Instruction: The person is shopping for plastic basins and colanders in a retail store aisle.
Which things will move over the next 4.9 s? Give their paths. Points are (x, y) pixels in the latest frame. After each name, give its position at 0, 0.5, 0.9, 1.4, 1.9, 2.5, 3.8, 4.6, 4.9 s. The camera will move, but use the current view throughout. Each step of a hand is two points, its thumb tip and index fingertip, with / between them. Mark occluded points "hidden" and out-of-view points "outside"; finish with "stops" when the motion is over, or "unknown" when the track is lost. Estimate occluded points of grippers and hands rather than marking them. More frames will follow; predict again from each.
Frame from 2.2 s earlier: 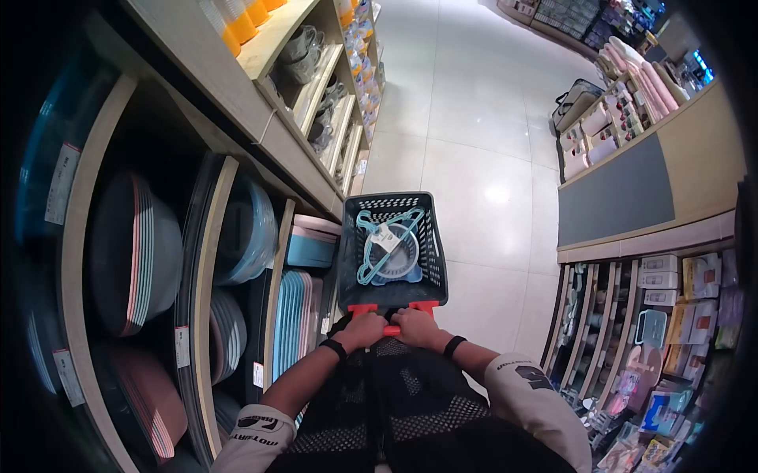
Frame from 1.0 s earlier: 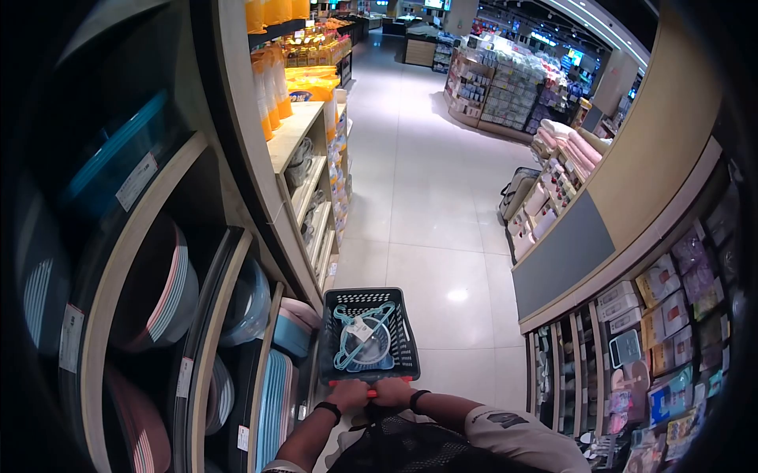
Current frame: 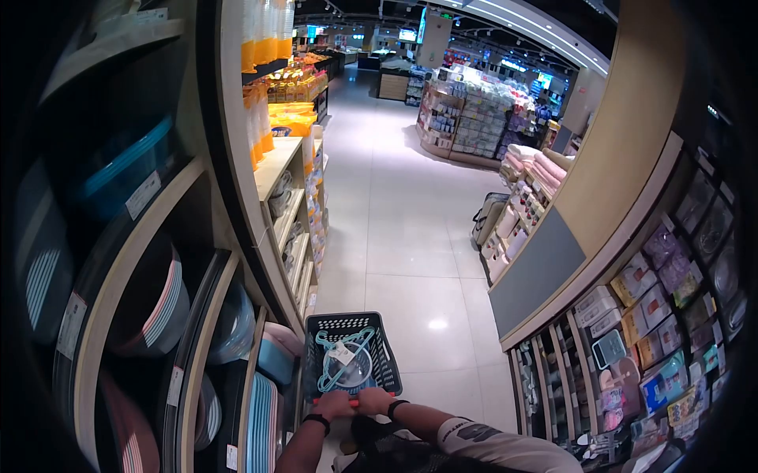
black shopping basket cart with red handle: (349, 356) (350, 354) (349, 349) (349, 340) (347, 335) (356, 323) (368, 300) (357, 300) (361, 301)
left hand: (357, 411)/(348, 404) (351, 404)/(345, 400) (351, 398)/(343, 395) (347, 389)/(342, 385) (346, 384)/(340, 380) (348, 373)/(342, 370) (377, 352)/(372, 353) (395, 346)/(381, 354) (397, 347)/(388, 352)
right hand: (356, 408)/(363, 404) (356, 406)/(364, 400) (354, 400)/(363, 396) (352, 389)/(360, 386) (350, 384)/(357, 382) (353, 372)/(356, 369) (390, 346)/(388, 344) (395, 343)/(393, 344) (399, 345)/(396, 346)

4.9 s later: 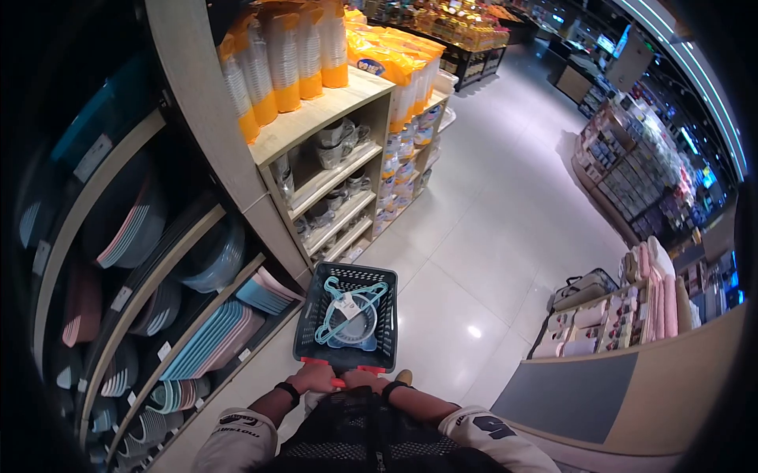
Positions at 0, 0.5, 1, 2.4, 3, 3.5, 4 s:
black shopping basket cart with red handle: (348, 317) (358, 327) (352, 343) (328, 338) (315, 342) (308, 345) (300, 349)
left hand: (336, 390)/(329, 384) (362, 399)/(356, 397) (399, 391)/(392, 391) (402, 370)/(399, 374) (387, 345)/(384, 355) (371, 341)/(367, 348) (360, 339)/(356, 342)
right hand: (341, 389)/(343, 383) (376, 390)/(374, 387) (403, 379)/(400, 374) (399, 357)/(394, 359) (384, 337)/(379, 337) (362, 328)/(362, 330) (353, 331)/(350, 333)

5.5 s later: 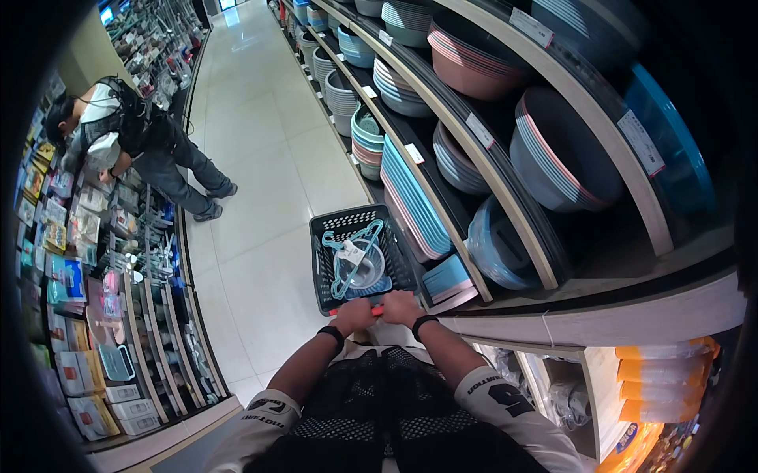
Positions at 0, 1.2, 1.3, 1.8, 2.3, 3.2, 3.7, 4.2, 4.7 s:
black shopping basket cart with red handle: (360, 258) (363, 210) (363, 208) (359, 199) (345, 188) (337, 182) stops
left hand: (376, 316)/(370, 313) (368, 268)/(359, 269) (367, 267)/(357, 268) (365, 254)/(355, 253) (354, 235)/(348, 236) stops
right hand: (387, 312)/(387, 310) (378, 262)/(379, 259) (377, 260)/(378, 258) (371, 246)/(373, 242) (359, 226)/(358, 221) (356, 228)/(356, 221) (356, 224)/(356, 222) (356, 228)/(356, 222) (357, 222)/(356, 221)

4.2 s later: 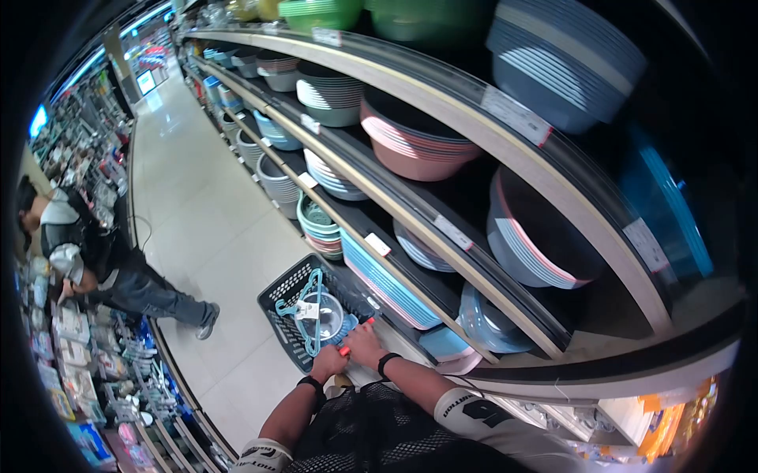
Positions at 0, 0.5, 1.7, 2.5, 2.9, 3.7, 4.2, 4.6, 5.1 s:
pale pink basin with flower print: hidden hidden hidden (420, 240) (420, 239) (403, 251) stops
stack of light blue basins: (422, 248) (422, 248) (422, 248) (422, 248) (412, 247) (388, 279) stops
right hand: (351, 351)/(348, 345) (350, 346)/(348, 345) (350, 349)/(349, 346) (417, 274)/(431, 251) (425, 261)/(438, 247) (397, 290)/(401, 280) (404, 292)/(409, 283) stops

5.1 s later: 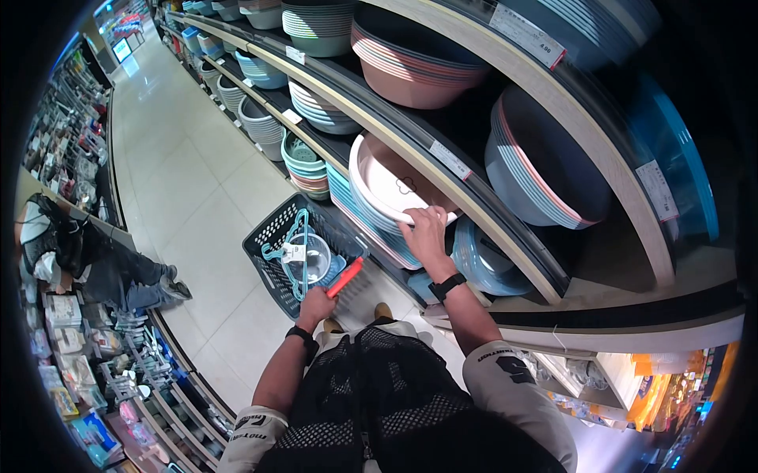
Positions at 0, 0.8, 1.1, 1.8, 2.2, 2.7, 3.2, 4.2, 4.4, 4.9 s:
pale pink basin with flower print: (399, 182) (404, 183) (405, 183) (397, 179) (394, 179) (391, 180) (388, 189) (336, 249) (312, 254) (291, 251)
stack of light blue basins: (381, 213) (394, 215) (396, 215) (384, 222) (384, 222) (384, 222) (364, 227) (398, 190) stops
left hand: (337, 296)/(331, 297) (335, 303)/(328, 301) (335, 303)/(328, 302) (335, 304)/(329, 302) (336, 305)/(328, 299) (368, 224)/(360, 217) (376, 243)/(374, 226) (330, 244)/(337, 235) (295, 263)/(302, 253) (245, 295)/(260, 284)
right hand: (401, 224)/(405, 215) (408, 221)/(408, 209) (409, 223)/(409, 212) (420, 209)/(419, 195) (419, 210)/(419, 195) (407, 212)/(407, 196) (385, 233)/(382, 216) (392, 297)/(398, 285) (384, 277)/(398, 261) (374, 237)/(372, 227)

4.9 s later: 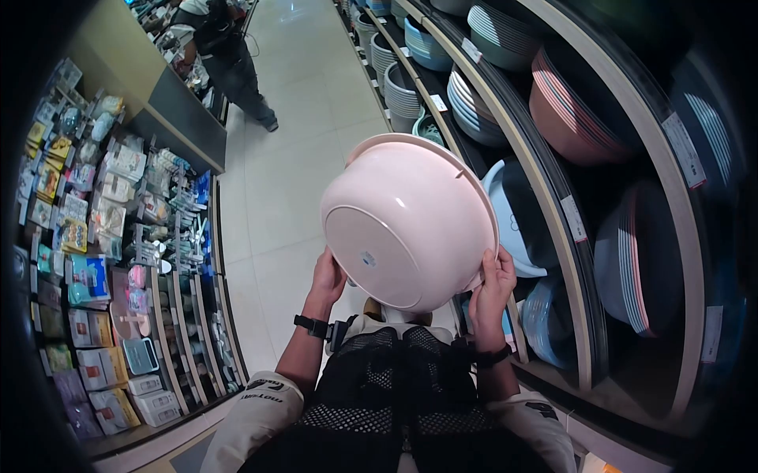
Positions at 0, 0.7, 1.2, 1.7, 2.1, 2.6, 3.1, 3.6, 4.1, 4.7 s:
pale pink basin with flower print: (405, 225) (390, 239) (393, 251) (396, 260) (395, 248) (357, 218) (340, 210) (341, 217) (334, 215) (349, 206)
left hand: (333, 240)/(350, 237) (314, 258)/(317, 250) (318, 275)/(309, 256) (350, 288)/(327, 249) (343, 270)/(326, 237) (300, 226)/(297, 205) (283, 210)/(287, 213) (289, 229)/(292, 230) (312, 237)/(318, 235) (340, 230)/(349, 231)
right hand: (488, 252)/(489, 242) (465, 257)/(452, 250) (456, 263)/(445, 257) (452, 265)/(439, 262) (453, 257)/(440, 255) (431, 233)/(412, 241) (395, 234)/(411, 208) (389, 211)/(406, 186) (316, 244)/(314, 184) (383, 224)/(395, 188)

